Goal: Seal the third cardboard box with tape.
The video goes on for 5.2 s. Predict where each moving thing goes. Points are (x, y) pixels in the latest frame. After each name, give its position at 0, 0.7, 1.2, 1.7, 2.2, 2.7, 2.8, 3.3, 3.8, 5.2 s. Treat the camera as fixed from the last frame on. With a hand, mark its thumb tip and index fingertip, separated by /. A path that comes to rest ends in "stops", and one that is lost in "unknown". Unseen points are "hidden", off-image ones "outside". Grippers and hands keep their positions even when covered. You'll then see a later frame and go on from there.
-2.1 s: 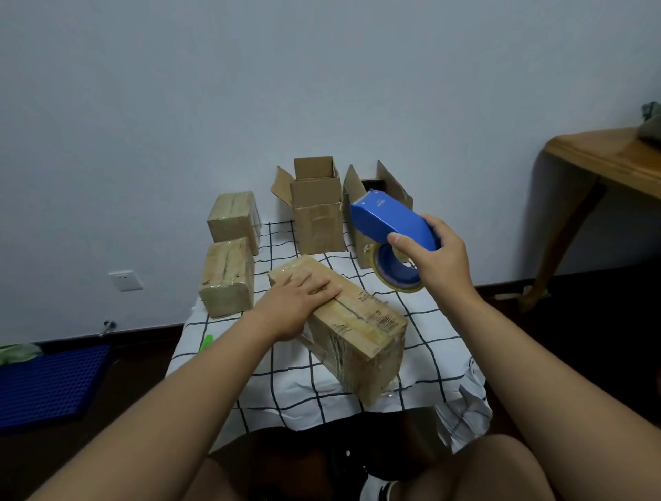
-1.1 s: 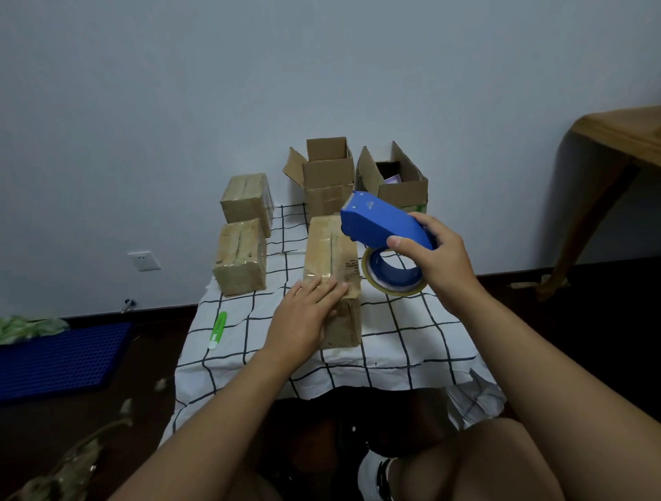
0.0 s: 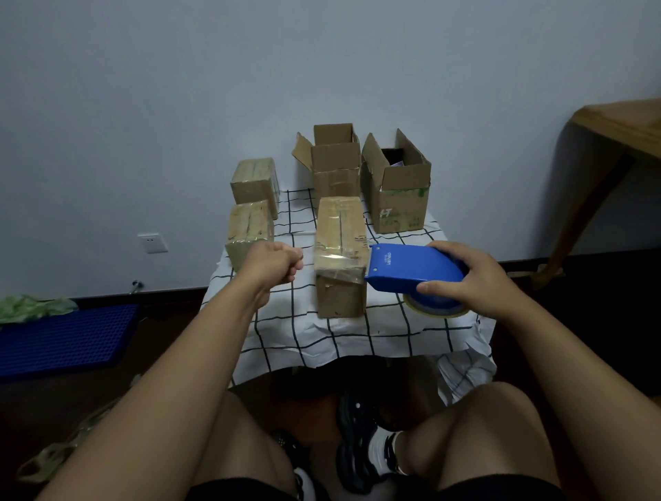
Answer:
blue tape dispenser: (418, 274) (425, 250) (423, 247) (420, 252) (420, 257) (423, 258) (419, 257) (404, 240) (392, 218) (361, 213)
left hand: (298, 256)/(305, 258) (313, 250)/(313, 258) (314, 257)/(314, 266) (314, 265)/(314, 271) (358, 288)/(369, 266) (357, 284)/(367, 263) (356, 284)/(366, 261) (353, 296)/(364, 264) (359, 297)/(371, 271) (363, 274)/(335, 273)
right hand: (416, 284)/(422, 246) (423, 262)/(421, 224) (416, 255)/(413, 217) (408, 259)/(405, 229) (408, 265)/(405, 233) (405, 264)/(407, 240) (402, 269)/(410, 245) (393, 251)/(410, 222) (382, 220)/(407, 200) (361, 210)/(371, 206)

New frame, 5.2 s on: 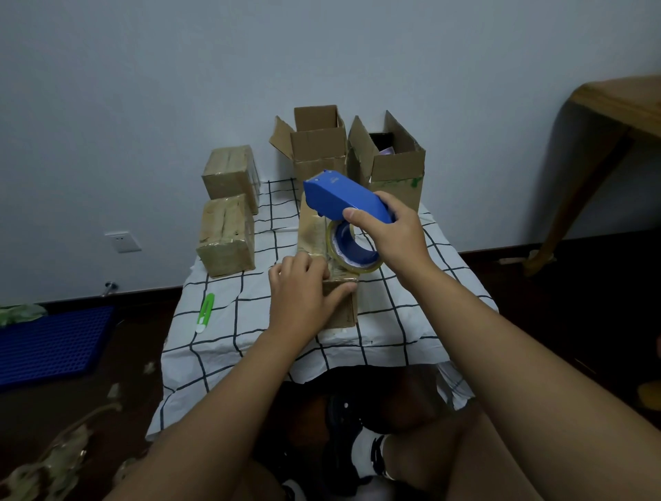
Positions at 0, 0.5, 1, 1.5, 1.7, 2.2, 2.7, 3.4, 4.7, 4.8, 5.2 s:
blue tape dispenser: (349, 214) (344, 216) (346, 217) (343, 217) (346, 215) (339, 216) (311, 210) (315, 224) stops
left hand: (353, 283)/(321, 282) (355, 282)/(323, 282) (357, 282)/(321, 286) (337, 276)/(324, 284) (334, 280)/(325, 283) (324, 283)/(323, 268) (306, 283)/(307, 275) (300, 288)/(292, 267) (307, 306)/(296, 282) (307, 307)/(296, 283) (299, 293)/(290, 264)
right hand: (350, 211)/(360, 204) (342, 215)/(355, 203) (344, 215)/(360, 204) (341, 215)/(356, 204) (344, 214)/(358, 202) (335, 215)/(351, 200) (310, 209)/(320, 201) (315, 220)/(325, 207) stops

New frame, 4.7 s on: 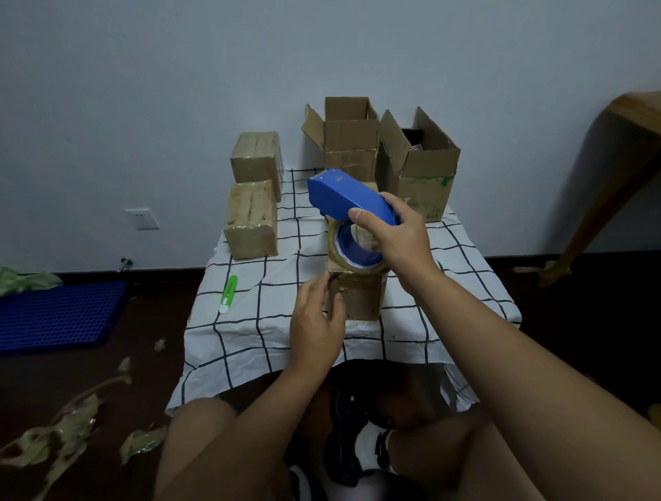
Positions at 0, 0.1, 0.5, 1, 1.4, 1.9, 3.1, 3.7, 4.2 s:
blue tape dispenser: (352, 213) (352, 214) (352, 214) (352, 215) (357, 210) (427, 198) (424, 185) (351, 185) (422, 190)
left hand: (336, 295)/(327, 271) (336, 296)/(327, 271) (330, 282)/(323, 252) (338, 290)/(326, 264) (354, 291)/(317, 257) (388, 274)/(364, 255) (328, 280)/(344, 249) (317, 270)/(327, 243) (354, 269)/(332, 245)
right hand: (356, 209)/(365, 197) (355, 209)/(365, 197) (354, 210)/(366, 197) (355, 211)/(367, 198) (364, 202)/(376, 192) (429, 192)/(443, 186) (426, 182)/(444, 174) (348, 185)/(365, 173) (418, 192)/(442, 174)

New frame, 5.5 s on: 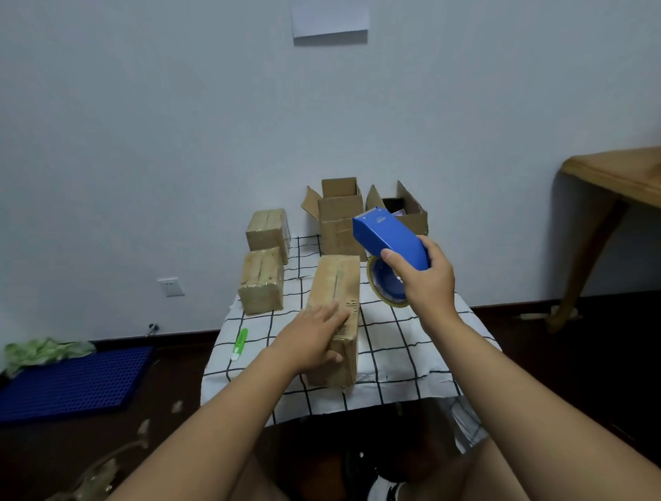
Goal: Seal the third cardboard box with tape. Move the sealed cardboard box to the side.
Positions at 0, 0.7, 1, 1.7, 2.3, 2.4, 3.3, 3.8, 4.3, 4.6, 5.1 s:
blue tape dispenser: (390, 251) (386, 259) (384, 260) (365, 218) (341, 210) (340, 210) (377, 188) (389, 199) (402, 231) (410, 235) (408, 239)
long taped cardboard box: (334, 316) (334, 313) (331, 313) (307, 258) (302, 237) (300, 234) (298, 228) stops
cardboard box with pink item inside: (341, 220) (341, 220) (341, 220) (341, 220) (341, 220) (341, 220) (342, 222) (342, 254) (336, 306) (336, 305) (329, 303)
left hand: (343, 356)/(349, 304) (363, 341)/(366, 310) (353, 343)/(364, 308) (318, 273)/(317, 244) (308, 248)/(309, 226) (306, 245)/(308, 225) (334, 213)/(335, 203) (337, 238)/(337, 228) (319, 287)/(316, 286) (331, 293)/(335, 278) (353, 312)/(355, 289)
right hand: (385, 250)/(405, 243) (380, 259)/(400, 250) (377, 260)/(397, 249) (360, 219)/(376, 209) (338, 210)/(351, 203) (336, 210)/(351, 204) (374, 187)/(390, 182) (386, 198)/(402, 192) (401, 230)/(418, 218) (407, 233)/(423, 225) (407, 236)/(424, 229)

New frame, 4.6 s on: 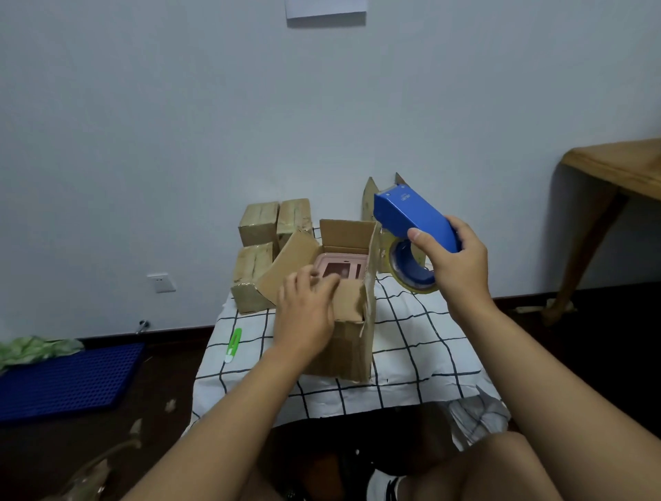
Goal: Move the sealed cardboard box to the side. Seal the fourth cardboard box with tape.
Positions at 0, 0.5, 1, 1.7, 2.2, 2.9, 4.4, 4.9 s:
blue tape dispenser: (415, 232) (414, 236) (434, 204) (364, 230) (358, 232) (362, 246) (362, 204) (373, 225)
cardboard box with pink item inside: (335, 305) (328, 302) (325, 304) (326, 306) (330, 308) (327, 307) (343, 295) (359, 301)
left hand: (331, 294)/(334, 277) (353, 313)/(356, 289) (274, 302)/(285, 296) (280, 278)/(261, 275) (289, 282)/(286, 287) (312, 274)/(305, 225) (328, 299)/(310, 260) (344, 305)/(329, 267)
right hand: (413, 231)/(429, 221) (413, 234)/(430, 226) (433, 204)/(450, 196) (368, 223)/(380, 213) (355, 235)/(370, 220) (358, 250)/(377, 233) (366, 204)/(375, 191) (372, 224)/(384, 210)

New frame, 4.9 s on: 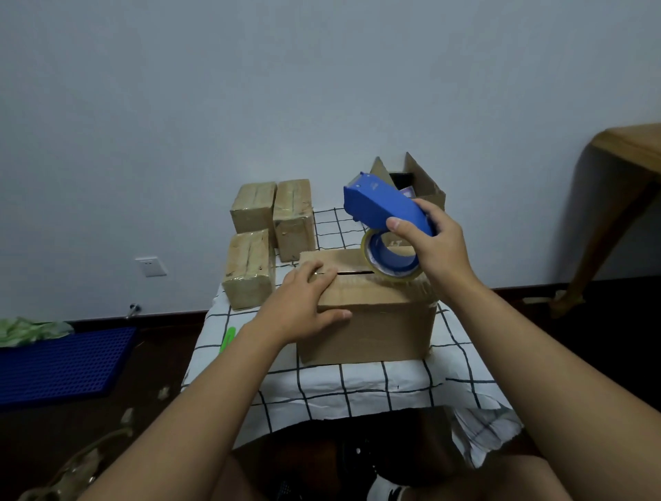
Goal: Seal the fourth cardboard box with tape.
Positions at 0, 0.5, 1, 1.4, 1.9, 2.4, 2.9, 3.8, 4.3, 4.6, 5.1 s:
blue tape dispenser: (388, 219) (367, 233) (368, 234) (366, 235) (362, 225) (388, 232) (388, 246) (376, 251) stops
left hand: (350, 311)/(333, 264) (304, 223)/(321, 237) (324, 229)/(328, 229) (314, 237)/(318, 236) (302, 220)/(306, 215) (280, 224)/(288, 219) (282, 253)/(288, 251) (279, 271)/(281, 272) (284, 281)/(287, 281) (292, 281)/(299, 285) (275, 279)/(280, 270)
right hand: (388, 218)/(401, 201) (374, 237)/(377, 216) (377, 237)/(378, 215) (373, 240)/(376, 214) (365, 233)/(368, 198) (386, 239)/(385, 212) (379, 254)/(380, 210) (369, 256)/(368, 217) stops

